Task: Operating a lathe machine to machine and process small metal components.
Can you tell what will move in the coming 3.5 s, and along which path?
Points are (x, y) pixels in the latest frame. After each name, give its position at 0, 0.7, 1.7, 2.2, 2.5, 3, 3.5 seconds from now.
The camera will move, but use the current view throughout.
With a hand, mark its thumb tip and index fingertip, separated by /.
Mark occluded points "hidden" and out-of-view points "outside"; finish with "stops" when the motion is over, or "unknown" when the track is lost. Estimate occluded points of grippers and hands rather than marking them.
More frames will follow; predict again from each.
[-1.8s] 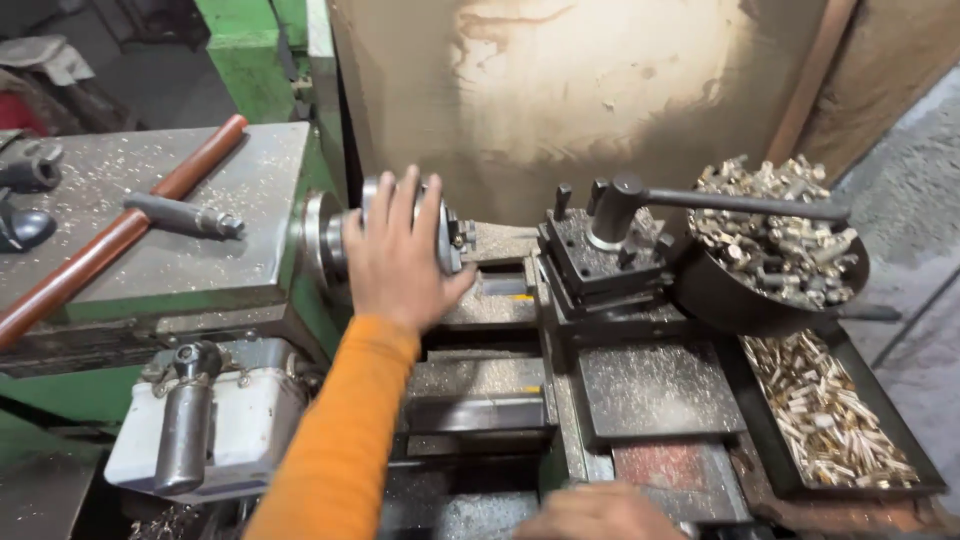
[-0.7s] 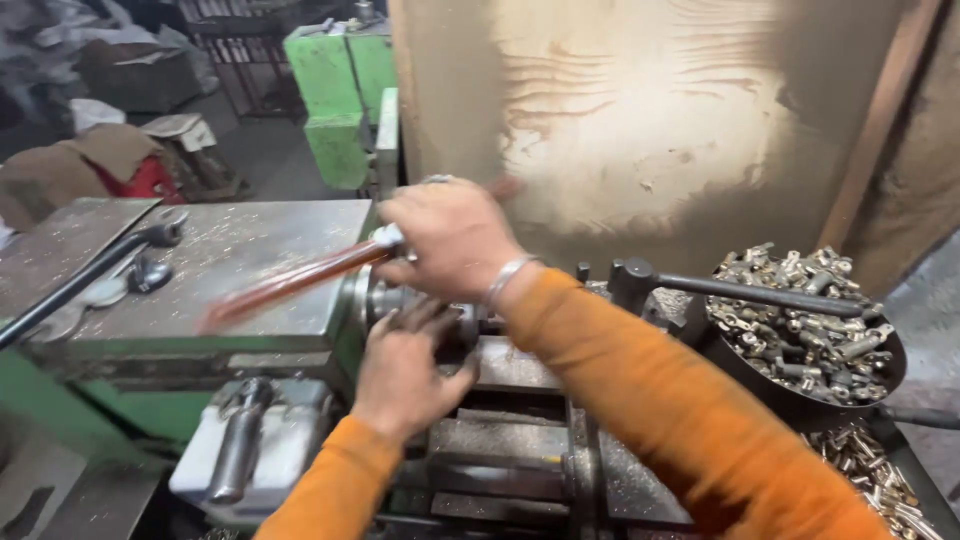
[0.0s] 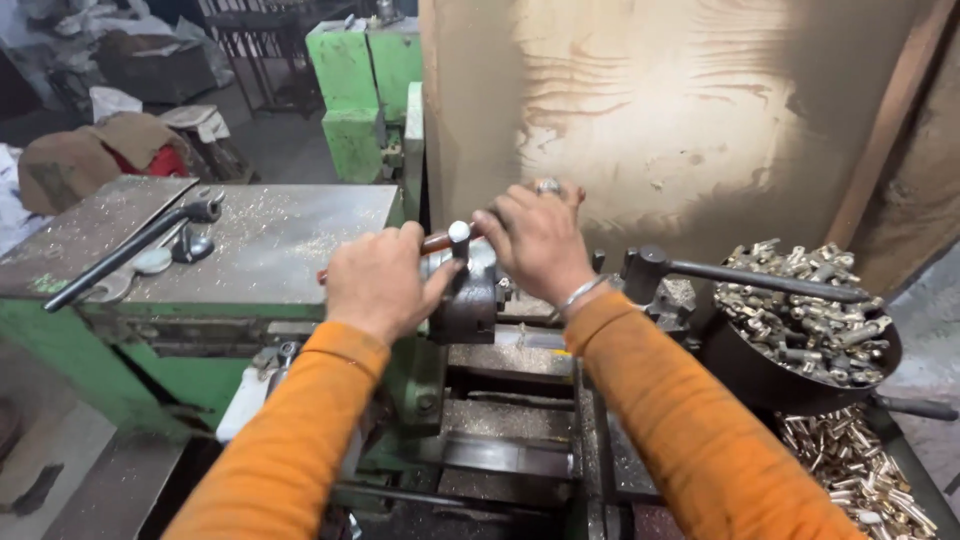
T-shaped chuck key with red-brown handle: (458, 240) (439, 225) (443, 250) (436, 248) (431, 256) (450, 221) (426, 246)
small brass cross fitting: hidden (491, 310) (709, 492) stops
small brass cross fitting: hidden hidden hidden (567, 417) (506, 333) (490, 297) (493, 305)
left hand: (458, 269)/(411, 258) (500, 249)/(470, 219) (487, 214)/(429, 141) (483, 210)/(419, 139) (482, 215)/(425, 140) (481, 243)/(470, 153) (282, 297)/(244, 271)
right hand: (478, 223)/(495, 228) (508, 302)/(497, 312) (859, 318)/(832, 272) (564, 417)/(558, 411) (523, 318)/(517, 314) (501, 296)/(501, 295) (506, 300)/(504, 299)

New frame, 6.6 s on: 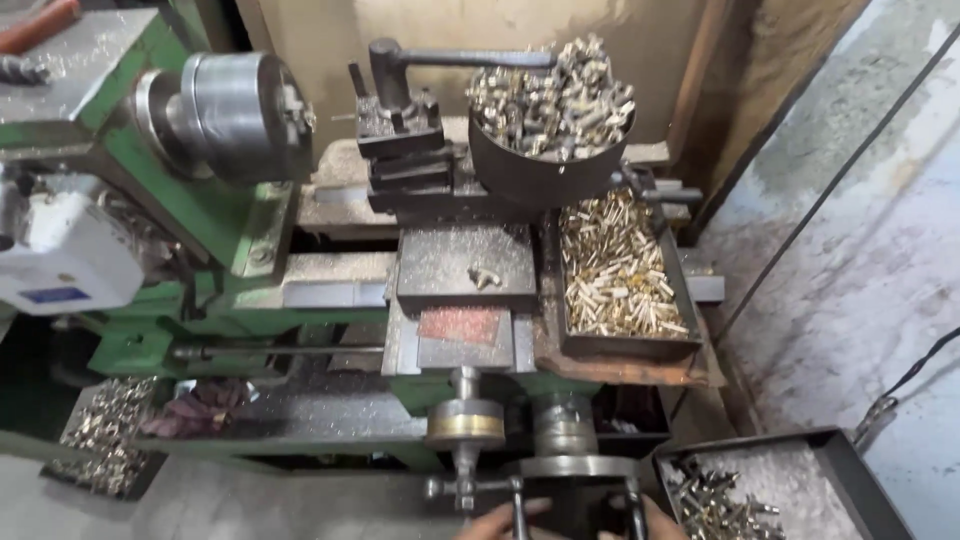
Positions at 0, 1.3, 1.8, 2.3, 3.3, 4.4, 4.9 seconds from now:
large steel carriage handwheel: (573, 468) (573, 470) (587, 482) (578, 478) (562, 471) (573, 485) (559, 482)
left hand: (521, 532)/(540, 510) (478, 495)/(431, 377) (542, 481)/(533, 460) (535, 484)/(530, 444) outside/(493, 452) (525, 511)/(516, 464) (519, 514)/(505, 495)
right hand: outside/(618, 511) (496, 539)/(507, 495) unknown

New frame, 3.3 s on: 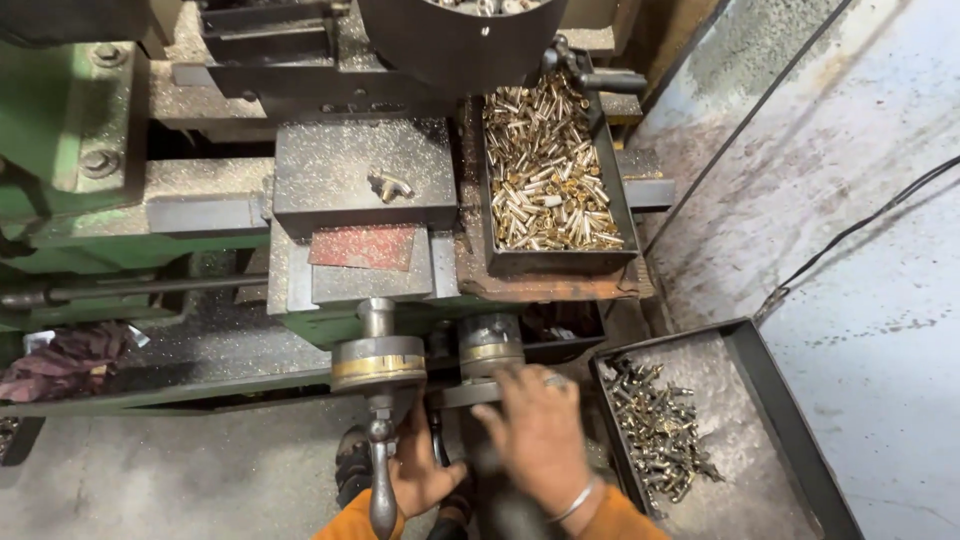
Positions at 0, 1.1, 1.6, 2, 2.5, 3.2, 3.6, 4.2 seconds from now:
large steel carriage handwheel: (487, 391) (500, 403) (487, 398) (504, 391) (502, 385) (504, 386) (512, 384) (525, 394)
left hand: (465, 463)/(416, 378) (454, 429)/(442, 386) (450, 429)/(436, 412) (343, 416)/(363, 412) (410, 420)/(397, 418) (429, 447)/(355, 428) (448, 440)/(328, 316) (408, 450)/(358, 320)
right hand: (484, 410)/(504, 368) (463, 437)/(479, 387) (496, 408)/(528, 382) (448, 407)/(470, 381) (426, 419)/(449, 393) (530, 412)/(566, 363) (449, 472)/(449, 465) (442, 463)/(446, 449)

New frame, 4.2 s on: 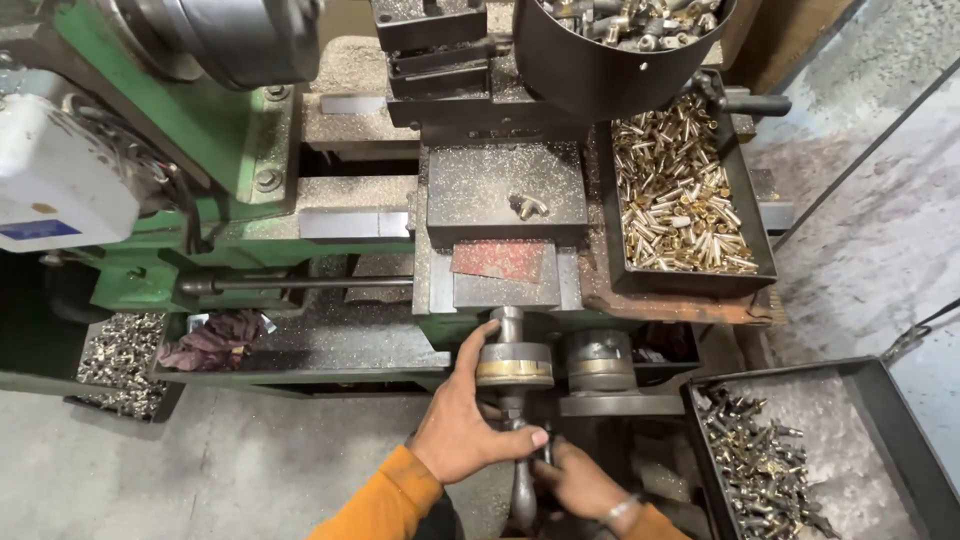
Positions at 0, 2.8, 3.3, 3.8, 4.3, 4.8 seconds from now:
small brass cross fitting: (526, 206) (507, 189) (489, 217) (510, 301) (511, 306) (486, 309)
large steel carriage handwheel: (618, 405) (596, 392) stops
right hand: (535, 461)/(538, 448) (503, 197)/(519, 187) (484, 220)/(486, 205) (640, 223)/(652, 208) (546, 299)/(537, 272) (489, 321)/(492, 286)

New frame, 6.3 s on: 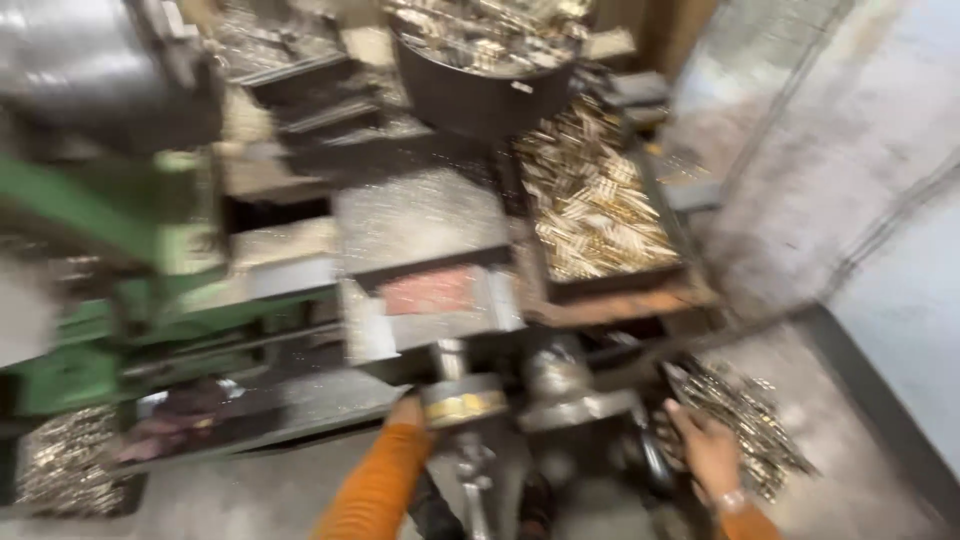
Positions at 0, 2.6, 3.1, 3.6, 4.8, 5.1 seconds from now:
round steel lathe chuck: (105, 72) (105, 72) (105, 72) (120, 82) (96, 93) (96, 93)
left hand: (436, 431)/(422, 400) outside outside (127, 141)/(103, 14) (3, 139)/outside (16, 62)/outside

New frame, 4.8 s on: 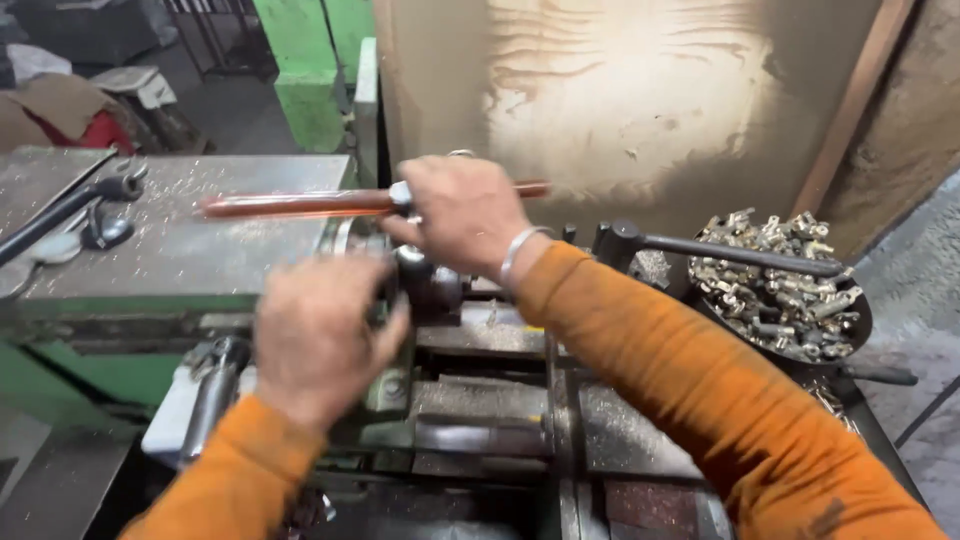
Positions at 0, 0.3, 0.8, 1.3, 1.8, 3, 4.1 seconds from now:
T-shaped chuck key with red-brown handle: (398, 199) (419, 201) (406, 211) (416, 203) (390, 199) (421, 213) (405, 212)
small brass cross fitting: hidden hidden hidden hidden (641, 441) (721, 459) (721, 459)
small brass cross fitting: hidden hidden hidden hidden hidden (535, 412) (484, 263)
left hand: (404, 316)/(396, 253) (420, 257)/(390, 161) (410, 248)/(353, 226) (613, 406)/(580, 364) (455, 192)/(403, 189) (478, 181)/(398, 96) (475, 322)/(479, 250)
right hand: (385, 224)/(411, 187) (416, 234)/(435, 198) (415, 204)/(446, 206) (536, 236)/(548, 229) (620, 459)/(637, 436) (544, 397)/(530, 385) (491, 265)/(489, 267)

